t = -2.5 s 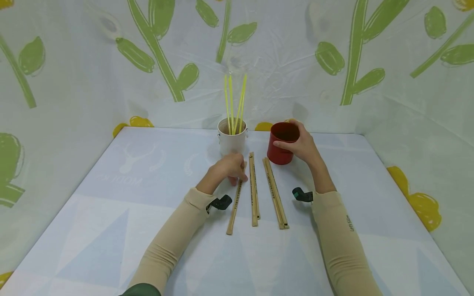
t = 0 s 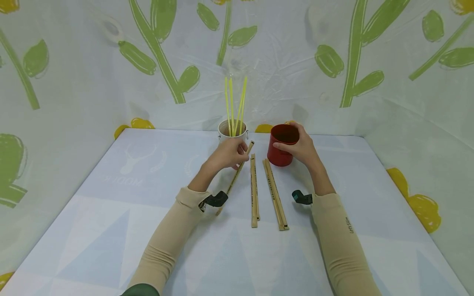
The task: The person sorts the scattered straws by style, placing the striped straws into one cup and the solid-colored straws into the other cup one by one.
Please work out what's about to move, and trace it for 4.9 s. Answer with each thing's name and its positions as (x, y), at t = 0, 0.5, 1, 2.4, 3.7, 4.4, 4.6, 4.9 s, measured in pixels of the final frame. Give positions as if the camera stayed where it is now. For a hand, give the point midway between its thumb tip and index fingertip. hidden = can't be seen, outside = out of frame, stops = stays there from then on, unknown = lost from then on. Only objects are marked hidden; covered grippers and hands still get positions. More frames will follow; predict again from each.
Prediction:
brown paper-wrapped straw: (236, 178) (242, 165) (250, 152) (284, 95) (287, 124) (287, 128) (287, 127) (284, 125)
left hand: (246, 155) (247, 141) (251, 131) (281, 73) (287, 108) (287, 115) stops

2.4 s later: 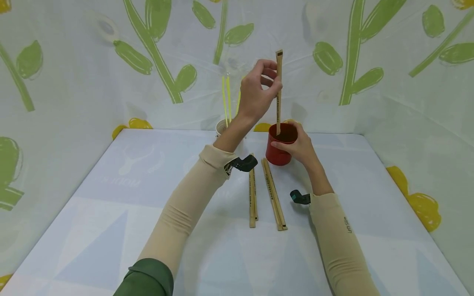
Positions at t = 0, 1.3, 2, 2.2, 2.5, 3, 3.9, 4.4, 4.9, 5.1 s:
brown paper-wrapped straw: (279, 94) (284, 124) (284, 127) (284, 127) (280, 124) stops
left hand: (278, 72) (284, 107) (284, 114) (283, 115) (281, 116) (276, 123) (257, 140) (255, 150) (254, 159) (253, 163)

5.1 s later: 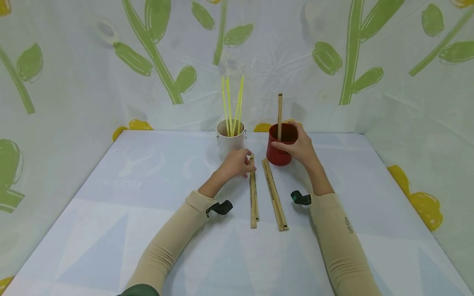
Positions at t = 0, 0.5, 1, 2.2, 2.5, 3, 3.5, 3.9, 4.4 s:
brown paper-wrapped straw: (253, 194) (252, 194) (249, 195) (235, 191) (235, 191) (235, 187) (237, 180) (240, 173) (245, 168)
left hand: (253, 163) (253, 168) (251, 170) (244, 176) (243, 176) (243, 173) (245, 165) (247, 157) (250, 150)

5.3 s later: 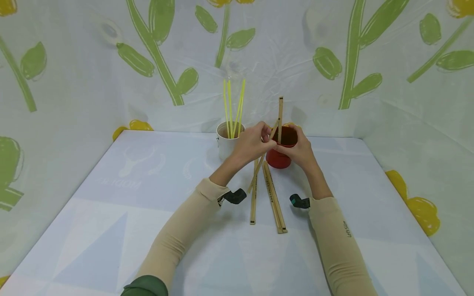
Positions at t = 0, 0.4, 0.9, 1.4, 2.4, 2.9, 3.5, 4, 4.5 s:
brown paper-wrapped straw: (263, 156) (279, 142) (291, 123) (289, 105) (287, 131) (288, 131) (287, 127) stops
left hand: (270, 139) (283, 128) (292, 108) (288, 91) (286, 121) (286, 124) (283, 122) (272, 127) (263, 133)

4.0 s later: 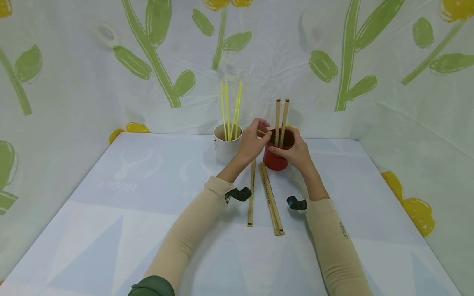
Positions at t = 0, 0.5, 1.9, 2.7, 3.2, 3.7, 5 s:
left hand: (269, 128) (260, 134) (257, 166) (258, 170) (257, 172) (255, 179) (254, 178)

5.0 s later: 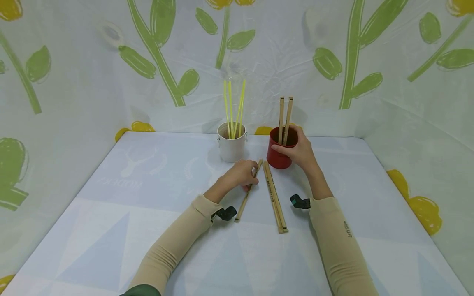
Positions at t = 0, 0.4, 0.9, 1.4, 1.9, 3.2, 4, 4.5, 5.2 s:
brown paper-wrapped straw: (249, 191) (248, 191) (248, 190) (249, 185) (255, 177) (267, 152) (276, 129) (280, 111) (285, 97)
left hand: (257, 176) (257, 177) (258, 175) (258, 170) (260, 161) (269, 142) (276, 121) (280, 104) (285, 90)

